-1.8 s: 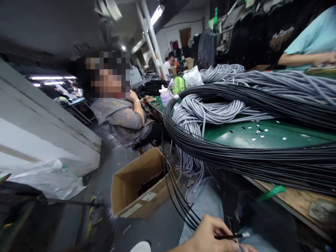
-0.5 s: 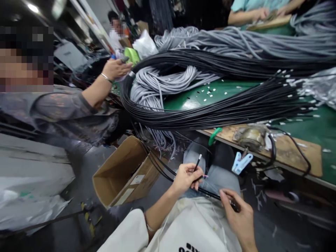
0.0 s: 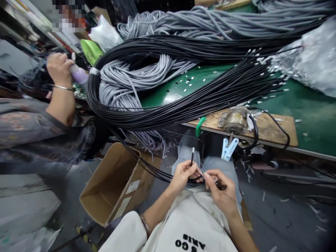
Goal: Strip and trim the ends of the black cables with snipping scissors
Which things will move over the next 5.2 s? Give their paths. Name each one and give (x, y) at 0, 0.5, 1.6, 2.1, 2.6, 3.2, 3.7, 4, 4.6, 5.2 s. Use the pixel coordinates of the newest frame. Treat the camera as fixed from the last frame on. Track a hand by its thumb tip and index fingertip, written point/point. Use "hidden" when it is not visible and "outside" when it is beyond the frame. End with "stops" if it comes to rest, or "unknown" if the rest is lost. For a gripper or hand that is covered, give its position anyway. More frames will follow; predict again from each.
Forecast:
black snipping scissors: (220, 185) (242, 186) hidden hidden (307, 134) (308, 63) (286, 75) (282, 75) (295, 68) (304, 60)
black cable: (191, 165) (185, 164) hidden hidden (245, 59) (259, 68) (251, 76) (248, 84) (246, 82) (252, 81)
black cable: hidden hidden hidden hidden (244, 44) (224, 41) stops
left hand: (199, 166)/(199, 172) (190, 163)/(196, 165) unknown
right hand: (206, 175)/(205, 179) (223, 176)/(223, 179) unknown

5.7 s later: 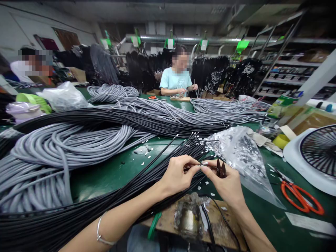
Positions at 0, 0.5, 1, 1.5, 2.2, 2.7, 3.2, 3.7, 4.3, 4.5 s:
black snipping scissors: (221, 169) (225, 166) (226, 168) (232, 171) (232, 170) (225, 176) (218, 186) (226, 170) (239, 176) (247, 173)
black cable: (192, 166) (194, 169) (197, 171) (196, 171) (194, 169) (195, 169) (197, 174) (195, 172) (200, 174) (201, 175)
left hand: (199, 167)/(200, 168) (200, 171)/(200, 173) (209, 170)/(202, 176) (209, 172)/(201, 177) (200, 171)/(197, 176) (194, 169)/(198, 174) (199, 173)/(200, 174) (206, 171)/(201, 182) (200, 180)/(199, 180) (170, 225)/(173, 187)
right hand: (204, 167)/(204, 165) (209, 162)/(206, 168) (206, 166)/(206, 171) (208, 169)/(207, 170) (213, 165)/(210, 170) (204, 171)/(202, 174) (209, 175)/(205, 175) (203, 172)/(202, 171) (216, 167)/(218, 175) (223, 163)/(227, 168)

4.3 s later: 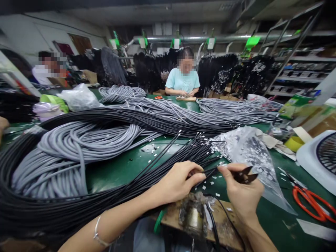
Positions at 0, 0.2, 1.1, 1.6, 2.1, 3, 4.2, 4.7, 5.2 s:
black snipping scissors: (245, 176) (254, 173) (241, 179) (234, 182) (220, 177) (224, 177) (223, 184) (221, 185) (226, 179)
black cable: (205, 173) (206, 174) (201, 178) (198, 180) (193, 179) (187, 174) (189, 173) (189, 175) (189, 176)
left hand: (205, 178)/(204, 179) (175, 220)/(178, 185) (133, 166)/(136, 150) (207, 193)/(212, 175) (202, 184)/(202, 184) (192, 176)/(193, 179) (196, 174)/(194, 179) (197, 177)/(199, 172) (199, 177)/(204, 181)
right hand: (221, 166)/(223, 174) (229, 163)/(232, 168) unknown

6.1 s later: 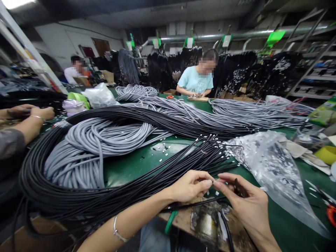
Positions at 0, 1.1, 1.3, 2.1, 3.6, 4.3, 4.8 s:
black snipping scissors: (239, 189) (233, 193) (225, 181) (228, 190) (237, 184) (227, 184) (231, 184)
black cable: (204, 181) (199, 175) (199, 171) (197, 173) (200, 174) (201, 179) (201, 179)
left hand: (218, 182)/(216, 189) (204, 175)/(209, 180) (204, 170)/(206, 181) (205, 174)/(206, 177) (208, 177)/(207, 182) (211, 179)/(205, 190) (211, 180)/(209, 189)
right hand: (217, 182)/(219, 177) (219, 183)/(213, 178) (215, 178)/(214, 168) (215, 180)/(209, 175) (216, 180)/(218, 187) (211, 185)/(206, 178) (212, 179)/(214, 185)

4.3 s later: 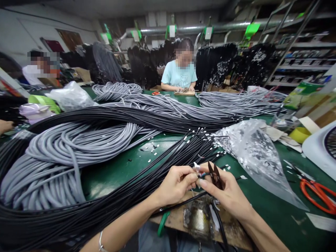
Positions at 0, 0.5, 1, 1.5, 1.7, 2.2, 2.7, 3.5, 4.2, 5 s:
black snipping scissors: (216, 176) (220, 176) (219, 186) (220, 187) (220, 187) (221, 182) (217, 187) (215, 174) (224, 180) (207, 173)
black cable: (191, 175) (191, 175) (190, 173) (189, 173) (189, 174) (191, 173) (191, 174) (187, 169) (186, 172) (185, 169)
left hand: (200, 174)/(196, 186) (200, 175)/(200, 183) (195, 173)/(195, 177) (195, 175)/(195, 177) (194, 174)/(196, 176) (197, 169)/(195, 182) (200, 175)/(199, 177) (195, 168)/(199, 168) (193, 173)/(196, 169) (192, 166)/(192, 175)
right hand: (200, 180)/(196, 173) (201, 174)/(204, 179) (201, 181)/(207, 172) (204, 180)/(207, 173) (203, 179)/(207, 173) (205, 175)/(207, 163) (207, 180)/(205, 166) (208, 172)/(210, 168) (207, 176)/(209, 170) (202, 173)/(204, 159)

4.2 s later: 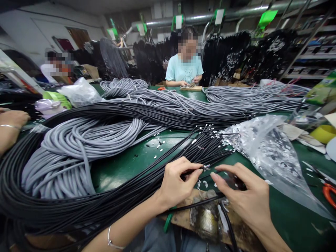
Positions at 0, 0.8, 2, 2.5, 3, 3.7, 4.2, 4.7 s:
black snipping scissors: (234, 181) (215, 172) (213, 170) (213, 169) (212, 172) (212, 171) (227, 174) (216, 167)
left hand: (200, 171)/(204, 167) (199, 164)/(198, 173) (202, 169)/(199, 174) (201, 167)/(200, 174) (200, 170)/(198, 175) (200, 169)/(201, 171) (199, 168)/(199, 171) (199, 164)/(193, 179)
right hand: (215, 175)/(217, 169) (210, 172)/(212, 157) (211, 175)/(216, 159) (212, 173)/(217, 159) (210, 175)/(212, 161) (211, 175)/(214, 163) (217, 170)/(217, 166) (202, 170)/(196, 160)

